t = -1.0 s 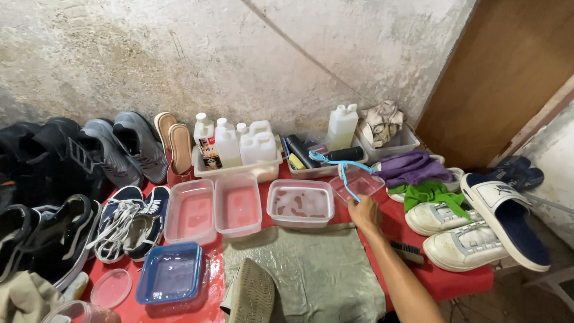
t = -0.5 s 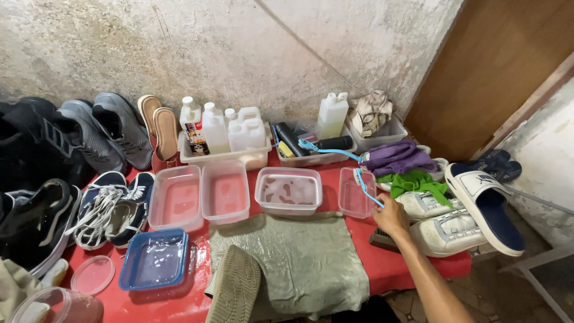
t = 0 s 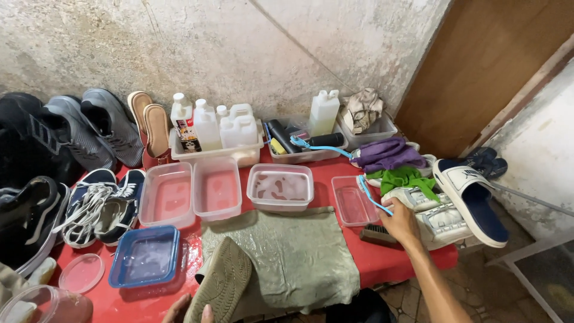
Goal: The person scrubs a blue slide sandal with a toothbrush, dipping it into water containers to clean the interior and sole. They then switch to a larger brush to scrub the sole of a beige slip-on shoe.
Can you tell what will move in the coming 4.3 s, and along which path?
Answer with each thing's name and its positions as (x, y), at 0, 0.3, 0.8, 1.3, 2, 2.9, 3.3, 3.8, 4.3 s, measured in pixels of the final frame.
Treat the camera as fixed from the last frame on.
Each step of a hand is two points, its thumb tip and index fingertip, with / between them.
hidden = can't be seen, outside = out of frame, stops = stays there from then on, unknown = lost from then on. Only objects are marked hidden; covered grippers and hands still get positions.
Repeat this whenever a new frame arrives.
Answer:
light blue toothbrush: (372, 197) (394, 217) (385, 243) (364, 199) (311, 176) (352, 199) (356, 203) (346, 204) (346, 209)
beige slip-on shoe: (222, 283) (221, 279) (224, 279) (222, 287) (223, 282) (224, 272) (242, 265) (251, 250) (238, 261)
dark-bristled wooden shoe brush: (378, 235) (378, 235) (377, 248) (343, 204) hidden (313, 175) stops
left hand: (207, 306)/(189, 296) (214, 287)/(187, 277) (216, 288)/(190, 279) (218, 304)/(193, 293) (228, 300)/(202, 289) (213, 288)/(191, 276) (240, 264)/(232, 246) (247, 240)/(244, 233) (221, 251)/(215, 247)
right hand: (378, 212)/(383, 208) (385, 233)/(393, 235) (388, 260)/(396, 247) (349, 218)/(368, 215) (308, 194)/(312, 193) (366, 215)/(362, 208) (372, 214)/(368, 209) (365, 218)/(354, 217) (368, 222)/(357, 222)

